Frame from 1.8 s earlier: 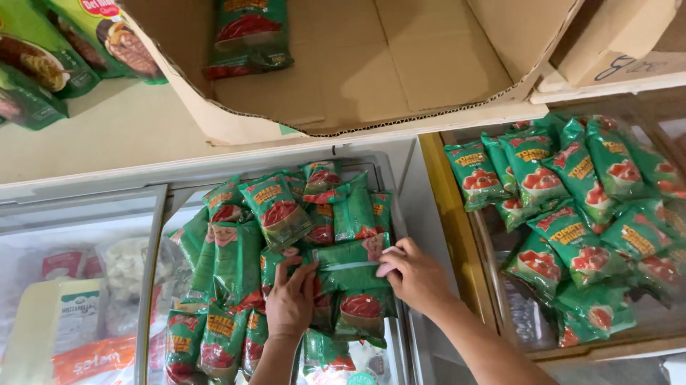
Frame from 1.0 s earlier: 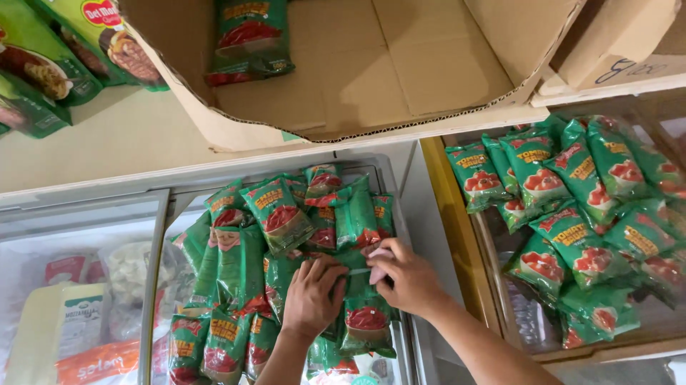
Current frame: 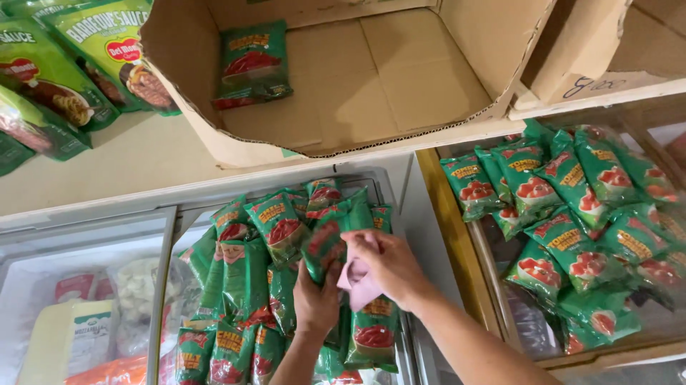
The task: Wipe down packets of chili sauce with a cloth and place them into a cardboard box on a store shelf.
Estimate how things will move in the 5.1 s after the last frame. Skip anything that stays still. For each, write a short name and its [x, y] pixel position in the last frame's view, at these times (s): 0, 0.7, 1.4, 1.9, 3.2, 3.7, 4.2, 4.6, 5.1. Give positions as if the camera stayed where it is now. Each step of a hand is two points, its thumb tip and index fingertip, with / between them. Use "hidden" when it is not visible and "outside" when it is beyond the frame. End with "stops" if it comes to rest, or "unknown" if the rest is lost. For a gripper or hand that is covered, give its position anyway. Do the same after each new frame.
pink cloth: [360, 280] [403, 349] [438, 259] [391, 176] [382, 123] [356, 105] [411, 347] [410, 312] [409, 281]
green chili sauce packet: [325, 249] [364, 286] [371, 157] [326, 80] [312, 46] [332, 44] [321, 60] stops
green chili sauce packet: [373, 332] [373, 332] [373, 332] [373, 332] [373, 332] [373, 332] [373, 332] [403, 348] [370, 295]
left hand: [336, 264]/[323, 249] [370, 285]/[372, 274] [352, 122]/[384, 120] [308, 29]/[322, 64] [325, 56]/[312, 18] [335, 14]/outside [388, 284]/[385, 272] [402, 370]/[379, 338] [364, 295]/[350, 279]
right hand: [353, 249]/[346, 238] [386, 313]/[381, 313] [433, 179]/[409, 175] [367, 114]/[363, 123] [334, 57]/[338, 42] [345, 38]/[342, 28] [382, 299]/[385, 302] [412, 328]/[421, 316] [384, 258]/[398, 262]

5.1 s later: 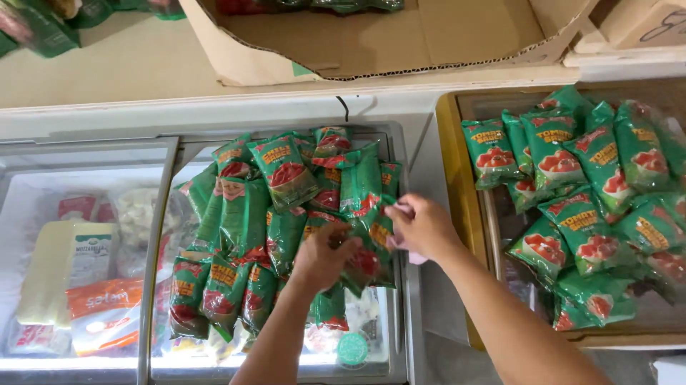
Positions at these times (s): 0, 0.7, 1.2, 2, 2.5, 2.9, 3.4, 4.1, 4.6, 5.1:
pink cloth: [409, 244] [320, 239] [356, 218] [390, 181] [349, 207] hidden hidden hidden [380, 236] [364, 239]
green chili sauce packet: [368, 252] [355, 227] [338, 231] [369, 233] [348, 242] [356, 228] [359, 241] [354, 225] [352, 228] [335, 230]
left hand: [362, 252]/[349, 235] [327, 246]/[317, 243] [325, 225]/[338, 225] [347, 238]/[364, 251] [317, 225]/[343, 228] [321, 213]/[350, 197] [313, 228]/[347, 213] [306, 211]/[348, 221] [329, 223]/[339, 202] [328, 252]/[322, 232]
right hand: [387, 218]/[400, 224] [325, 254]/[321, 229] [365, 194]/[376, 190] [382, 174]/[392, 179] [351, 203]/[346, 193] [368, 198]/[360, 191] [387, 202]/[379, 190] [336, 268]/[331, 233] [373, 235]/[371, 224] [363, 241]/[358, 228]

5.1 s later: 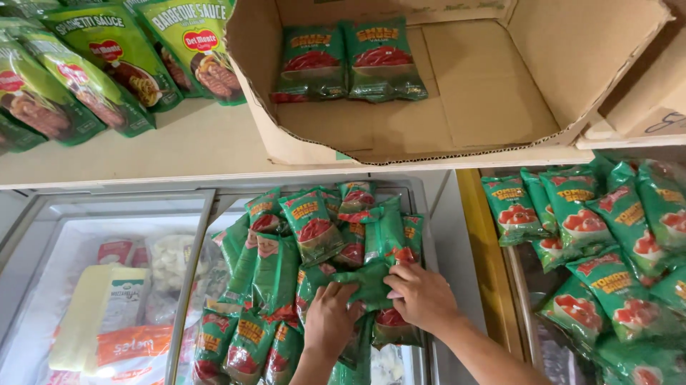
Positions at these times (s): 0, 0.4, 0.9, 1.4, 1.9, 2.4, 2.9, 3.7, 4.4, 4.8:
pink cloth: [394, 294] [398, 293] [398, 281] [377, 291] [356, 301] [401, 308] hidden hidden hidden [428, 333]
green chili sauce packet: [367, 286] [365, 286] [369, 288] [371, 294] [392, 286] [370, 298] [375, 295] [385, 294] [374, 293] [390, 272]
left hand: [359, 307]/[353, 286] [352, 299]/[352, 296] [357, 304]/[349, 299] [346, 306]/[348, 304] [342, 310]/[350, 302] [343, 308]/[349, 302] [341, 308]/[348, 300] [363, 310]/[360, 302] [363, 319]/[361, 305] [384, 257]/[362, 231]
right hand: [394, 296]/[389, 283] [396, 298]/[390, 282] [392, 285]/[392, 279] [399, 281]/[394, 270] [366, 300]/[365, 292] [396, 292]/[393, 287] [380, 296]/[376, 291] [411, 284]/[408, 277] [399, 325]/[390, 283] [402, 293]/[397, 276]

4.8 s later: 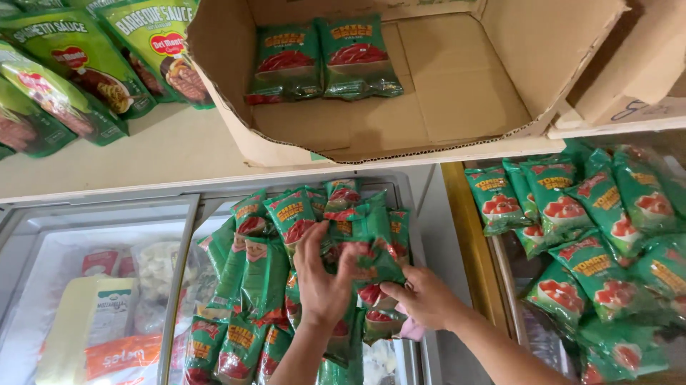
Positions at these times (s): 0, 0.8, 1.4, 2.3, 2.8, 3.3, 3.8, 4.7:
pink cloth: [411, 324] [528, 328] [475, 132] [439, 110] [442, 114] [445, 108] [448, 110] [440, 122]
green chili sauce packet: [370, 267] [439, 255] [405, 58] [390, 49] [409, 52] [409, 48] [413, 42] [412, 53]
left hand: [362, 253]/[339, 229] [435, 251]/[435, 217] [418, 14]/[410, 24] [366, 44]/[352, 25] [392, 35]/outside [403, 36]/[388, 9] [415, 26]/outside [416, 45]/[399, 7]
right hand: [384, 287]/[380, 270] [470, 266]/[458, 276] [442, 40]/[444, 53] [384, 46]/[391, 25] [418, 35]/[430, 18] [434, 36]/[446, 48] [435, 30]/[445, 39] [430, 67]/[449, 34]

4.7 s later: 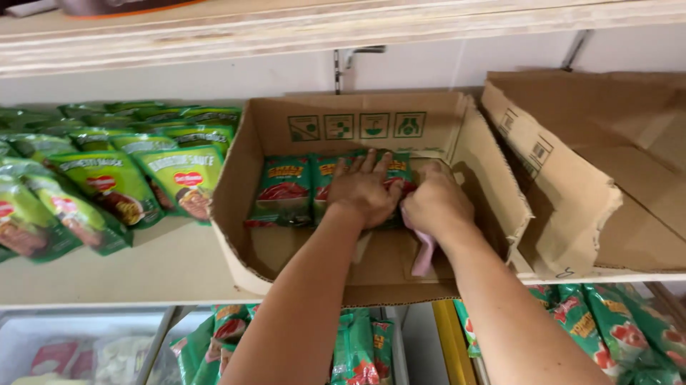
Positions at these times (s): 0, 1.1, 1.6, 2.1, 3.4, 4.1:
pink cloth: [421, 248] [436, 256] [437, 256] [414, 231] outside outside
left hand: [399, 183]/[386, 150] [361, 175]/[317, 149] [363, 175]/[323, 146] [402, 187]/[404, 173] outside outside
right hand: [412, 202]/[427, 174] [387, 172]/[402, 150] [385, 185]/[396, 161] [433, 129]/[427, 171] outside outside

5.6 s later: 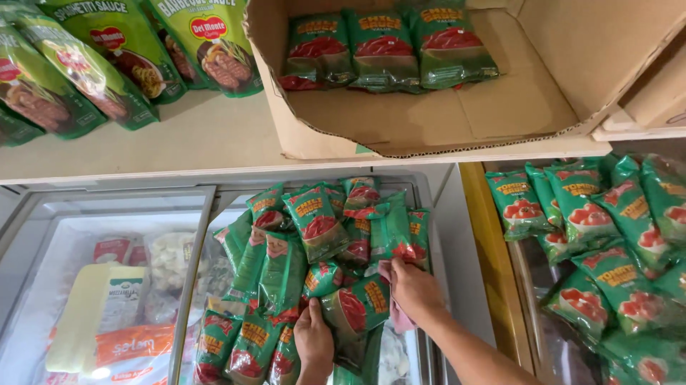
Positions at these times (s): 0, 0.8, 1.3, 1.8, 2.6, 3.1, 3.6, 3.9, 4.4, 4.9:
pink cloth: [398, 305] [381, 298] [395, 329] [399, 319] [408, 300] [398, 257] [344, 309] [380, 292] [389, 265] hidden
green chili sauce packet: [357, 307] [350, 305] [359, 309] [353, 302] [358, 297] [361, 295] [369, 285] [353, 297] [358, 294] [362, 295]
left hand: [312, 301]/[330, 303] [312, 297]/[328, 306] [313, 297]/[323, 304] [328, 302]/[313, 296] [326, 307]/[320, 294] [324, 300]/[335, 318] [326, 312]/[327, 318] [327, 311]/[333, 322] [329, 316]/[331, 312] [347, 306]/[338, 299]
right hand: [391, 271]/[395, 270] [383, 274]/[389, 277] [404, 305]/[406, 290] [382, 291]/[383, 282] [401, 312]/[405, 287] [397, 260]/[402, 245] [339, 307]/[344, 295] [382, 269]/[390, 265] [382, 278]/[384, 270] [391, 295]/[389, 277]

